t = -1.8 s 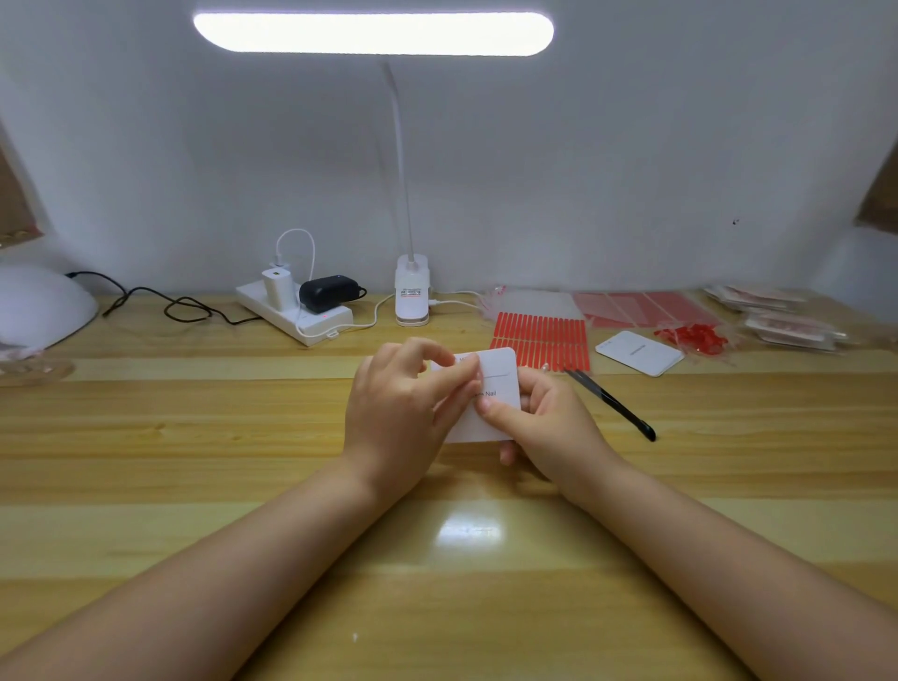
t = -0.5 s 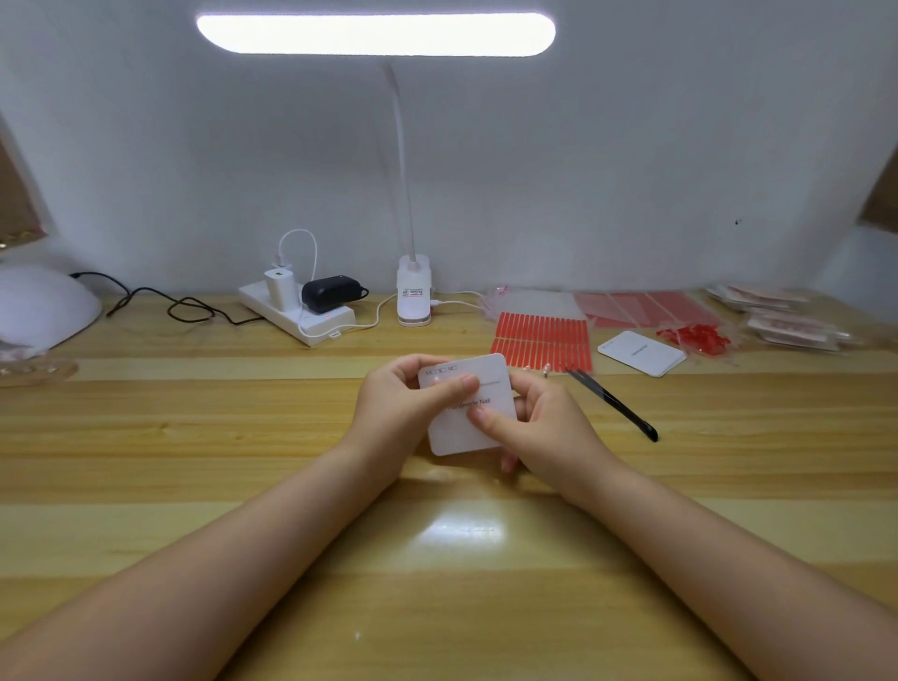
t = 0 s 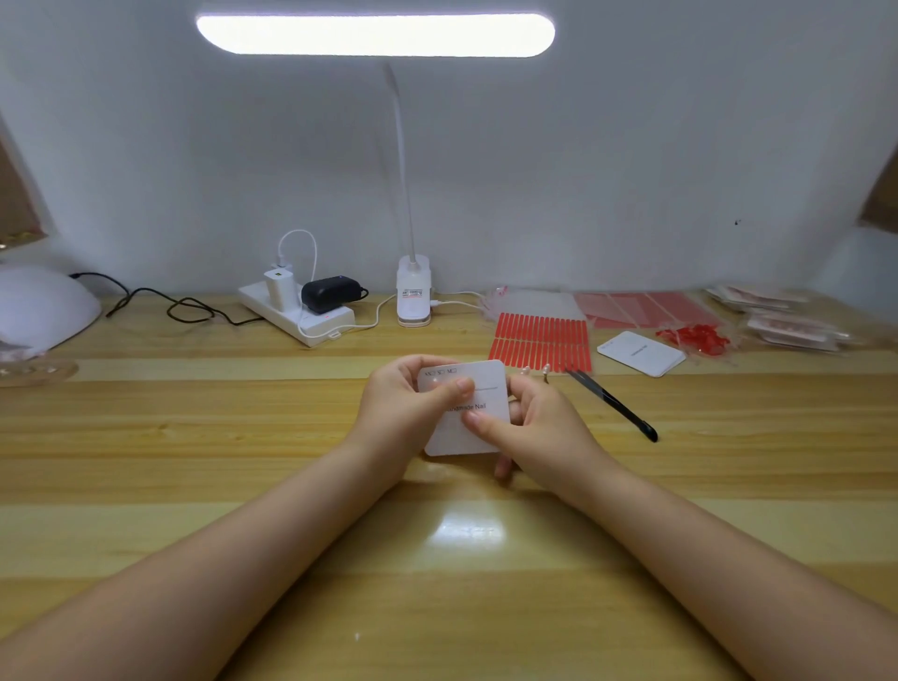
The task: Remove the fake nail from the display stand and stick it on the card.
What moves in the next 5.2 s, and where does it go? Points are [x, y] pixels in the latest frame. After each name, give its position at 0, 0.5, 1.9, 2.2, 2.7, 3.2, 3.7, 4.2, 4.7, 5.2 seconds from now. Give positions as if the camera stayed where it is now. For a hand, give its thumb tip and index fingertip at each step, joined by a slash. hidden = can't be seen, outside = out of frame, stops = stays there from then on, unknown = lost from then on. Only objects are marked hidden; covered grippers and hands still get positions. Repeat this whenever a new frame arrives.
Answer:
white nail display card: [464, 407] [468, 404] [466, 406] [462, 404] [479, 457] stops
pink fake nail: hidden hidden hidden hidden [524, 371] [524, 371] [515, 377] [485, 383] [479, 385] [458, 371]
small metal nail holder: hidden hidden hidden hidden [524, 380] [524, 380] [518, 385] [494, 391] [503, 379] [513, 367]
left hand: [469, 385]/[461, 369] [477, 385]/[465, 361] [472, 385]/[449, 338] [470, 379]/[458, 358] [491, 424]/[482, 420] [434, 382]/[437, 363] [434, 384]/[441, 368] [497, 400]/[480, 381] [475, 376]/[471, 387] [456, 364]/[464, 371]
right hand: [467, 414]/[465, 387] [469, 407]/[469, 383] [469, 410]/[465, 383] [471, 392]/[480, 388] [523, 384]/[537, 406] [525, 377]/[533, 402] [518, 367]/[516, 374] [493, 396]/[485, 390] [493, 395]/[482, 388] [511, 374]/[506, 378]

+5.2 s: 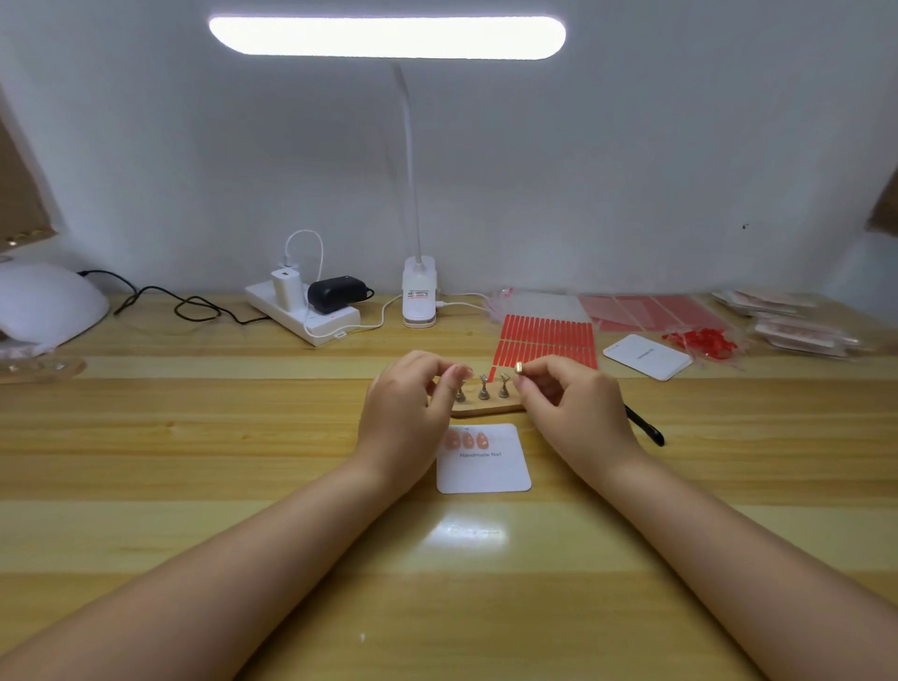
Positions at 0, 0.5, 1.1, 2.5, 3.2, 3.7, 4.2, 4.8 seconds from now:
white nail display card: [483, 458] [483, 458] [483, 458] [481, 455] [482, 418] [479, 401] [470, 390] [469, 391]
pink fake nail: [483, 440] [483, 440] [483, 440] [483, 440] [480, 400] [476, 384] hidden hidden
pink fake nail: [464, 372] [468, 374] [488, 383] hidden hidden hidden hidden hidden
left hand: [463, 365]/[470, 372] [468, 368]/[474, 380] [488, 389]/[489, 377] [484, 405]/[474, 388] [470, 384]/[466, 368] [466, 374]/[460, 355] [477, 373]/[476, 355] [477, 375]/[478, 353]
right hand: [517, 376]/[512, 379] [523, 376]/[518, 380] [491, 382]/[493, 419] [493, 489]/[493, 407] [495, 439]/[504, 414] [494, 397]/[486, 386] [482, 390]/[478, 386] [481, 392]/[476, 384]

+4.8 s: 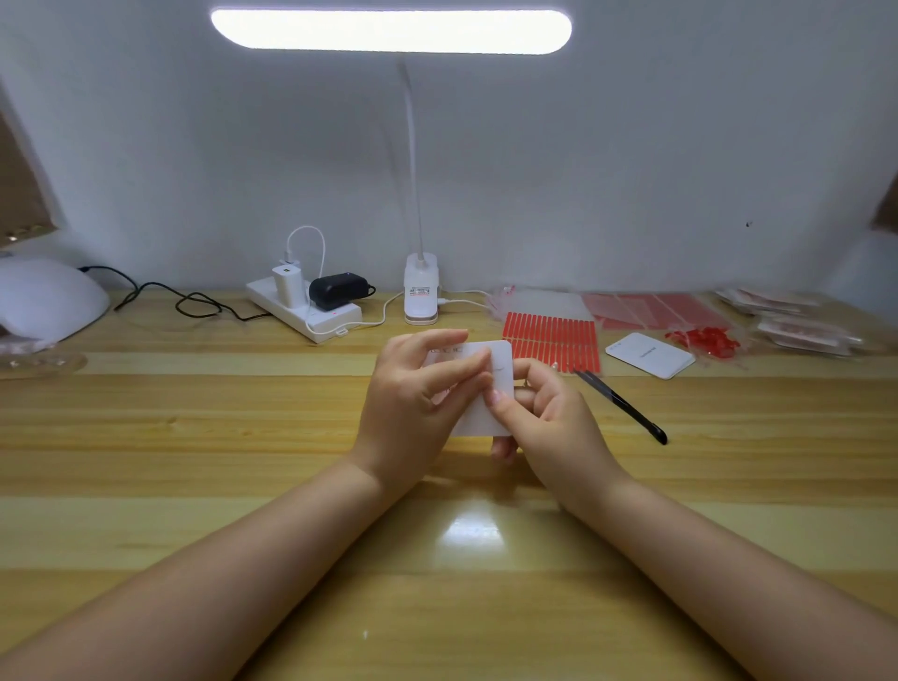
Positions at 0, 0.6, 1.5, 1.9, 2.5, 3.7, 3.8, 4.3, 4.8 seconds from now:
white nail display card: [471, 389] [472, 389] [471, 391] [478, 382] [473, 386] [479, 376] [484, 380] [500, 397] [498, 395]
pink fake nail: hidden hidden hidden [478, 364] hidden [482, 357] [487, 362] [504, 377] [502, 375]
pink fake nail: hidden hidden hidden [493, 363] [489, 364] [497, 357] [503, 362] [518, 376] [518, 372]
left hand: [480, 372]/[481, 350] [481, 368]/[480, 357] [478, 374]/[479, 360] [471, 362]/[463, 321] [474, 369]/[478, 352] [448, 344]/[449, 326] [454, 349]/[455, 332] [477, 365]/[475, 348] [471, 366]/[469, 346]
right hand: [484, 390]/[479, 381] [483, 388]/[480, 382] [483, 392]/[478, 383] [490, 383]/[485, 372] [483, 388]/[482, 378] [493, 380]/[489, 367] [496, 375]/[486, 369] [506, 369]/[489, 371] [511, 368]/[491, 372]

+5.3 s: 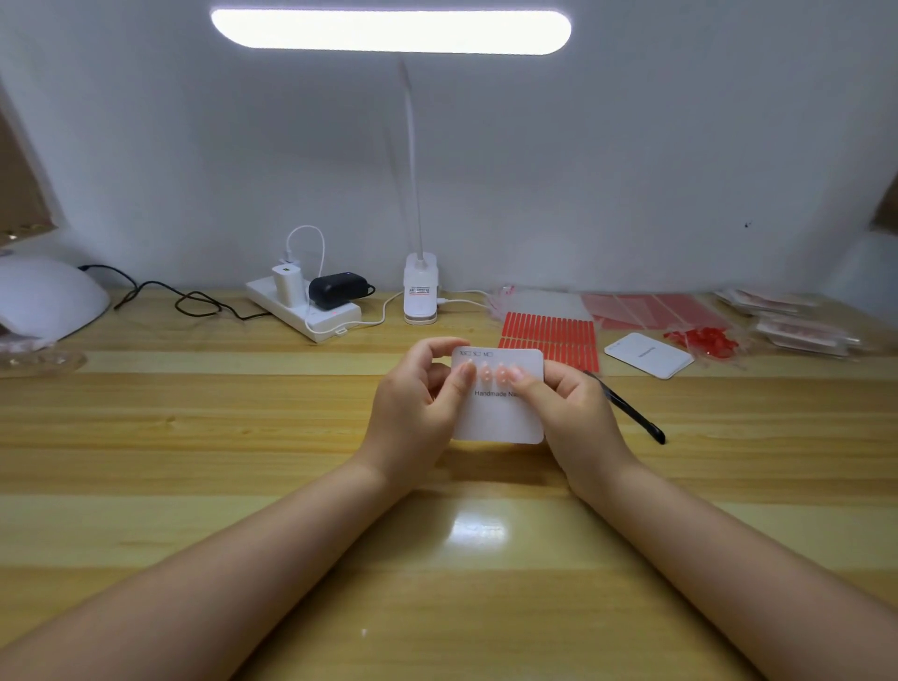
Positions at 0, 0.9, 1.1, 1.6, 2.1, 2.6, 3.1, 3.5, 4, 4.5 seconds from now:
white nail display card: [497, 395] [521, 465] stops
pink fake nail: [502, 375] [518, 447] stops
pink fake nail: [523, 401] [533, 447] stops
pink fake nail: hidden [553, 368] [553, 368] [546, 376] [506, 382] [497, 384] [492, 383] [472, 366] [483, 375] [486, 377]
small metal nail holder: hidden [552, 381] [552, 381] [548, 383] [511, 388] [519, 378] [527, 367] [533, 359] [547, 374] [551, 377]
left hand: [471, 365]/[469, 344] [501, 425]/[491, 418] [476, 393]/[462, 379] [462, 394]/[452, 367] [488, 385]/[484, 356] [497, 396]/[492, 380] [486, 385]/[490, 380] [468, 366]/[474, 363] [478, 378]/[483, 376] [480, 378]/[485, 376]
right hand: [505, 369]/[490, 371] [572, 361]/[583, 385] [560, 370]/[565, 389] [549, 370]/[548, 377] [512, 385]/[503, 382] [502, 397]/[495, 389] [501, 393]/[493, 386] [530, 365]/[524, 361] [550, 374]/[547, 370] [559, 372]/[559, 360]

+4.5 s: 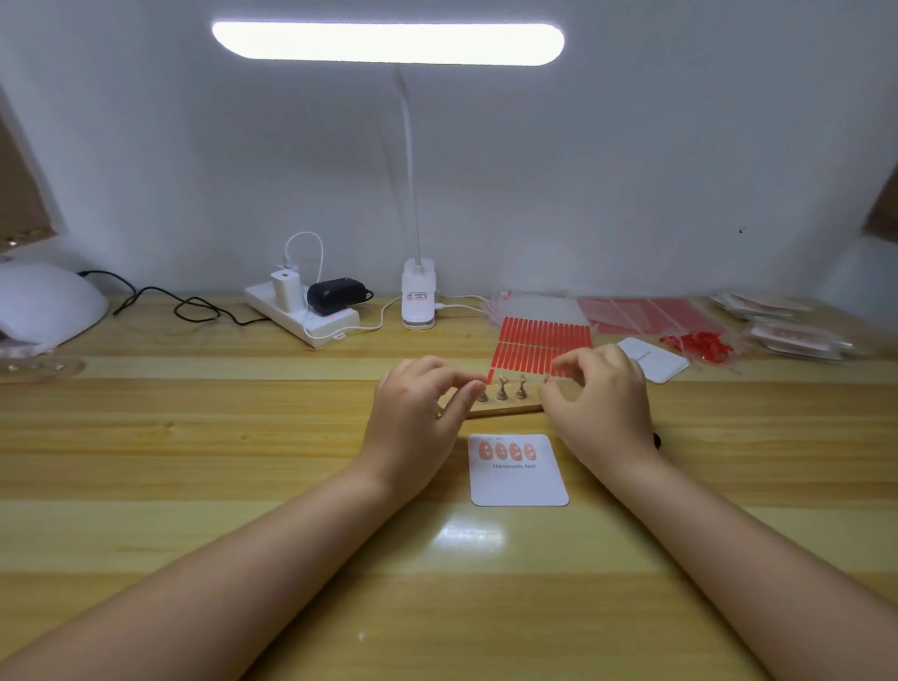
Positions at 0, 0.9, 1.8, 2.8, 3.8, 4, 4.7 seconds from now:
white nail display card: [516, 469] [516, 469] [516, 469] [491, 432] [480, 407] [477, 405] [468, 403]
pink fake nail: [515, 452] [515, 452] [515, 452] [492, 415] [486, 388] [483, 386] hidden
pink fake nail: [530, 452] [530, 452] [530, 452] [508, 414] [500, 387] [498, 388] hidden
pink fake nail: [483, 382] [489, 378] [491, 401] [462, 376] [459, 365] [469, 371] [489, 378]
left hand: [477, 383]/[482, 381] [488, 384]/[492, 370] [502, 401]/[489, 397] [459, 378]/[459, 366] [452, 365]/[450, 347] [463, 376]/[464, 357] [486, 379]/[482, 363]
right hand: [555, 376]/[556, 364] [495, 378]/[491, 384] [494, 400]/[522, 413] [481, 479]/[496, 410] [498, 394]/[487, 385] [493, 394]/[486, 383] [494, 388]/[479, 398]

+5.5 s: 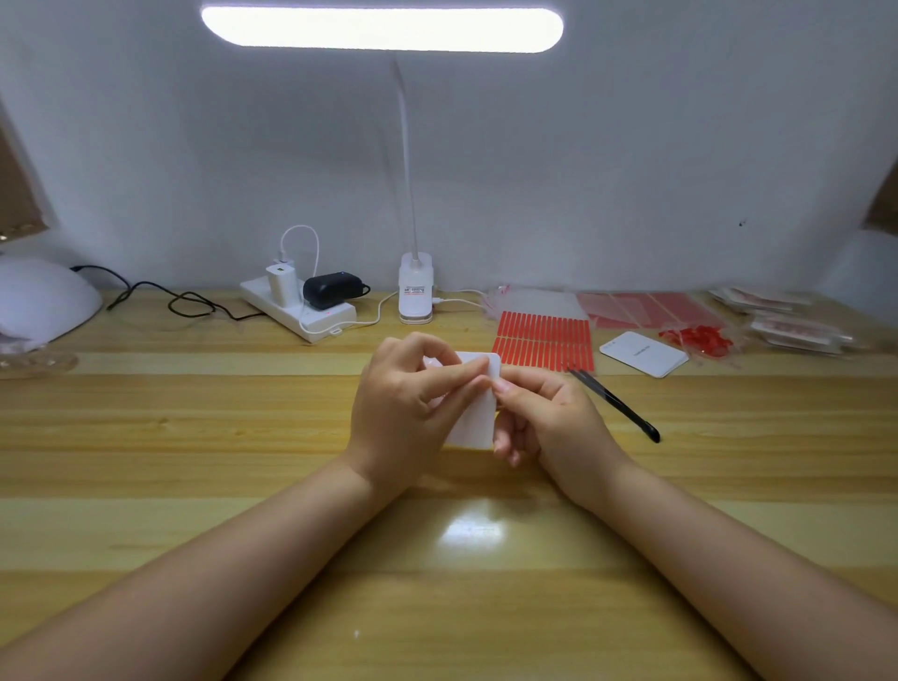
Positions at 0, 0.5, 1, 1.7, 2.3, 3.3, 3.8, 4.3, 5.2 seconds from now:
white nail display card: [462, 400] [463, 398] [463, 400] [464, 402] [464, 401] [480, 376] [469, 397] [469, 409] [466, 406]
pink fake nail: [485, 374] [484, 374] [482, 376] [482, 381] [490, 380] [511, 364] [496, 380] [489, 383] [489, 383]
left hand: [478, 372]/[482, 360] [482, 373]/[477, 360] [474, 369]/[467, 374] [477, 374]/[461, 389] [483, 379]/[479, 373] [454, 358]/[441, 317] [489, 378]/[481, 372] [476, 376]/[475, 379] [484, 374]/[479, 375]
right hand: [490, 384]/[467, 393] [493, 383]/[471, 395] [493, 386]/[481, 405] [491, 384]/[476, 401] [495, 384]/[473, 399] [515, 366]/[498, 375] [503, 376]/[483, 391] [496, 385]/[487, 411] [495, 382]/[483, 403]

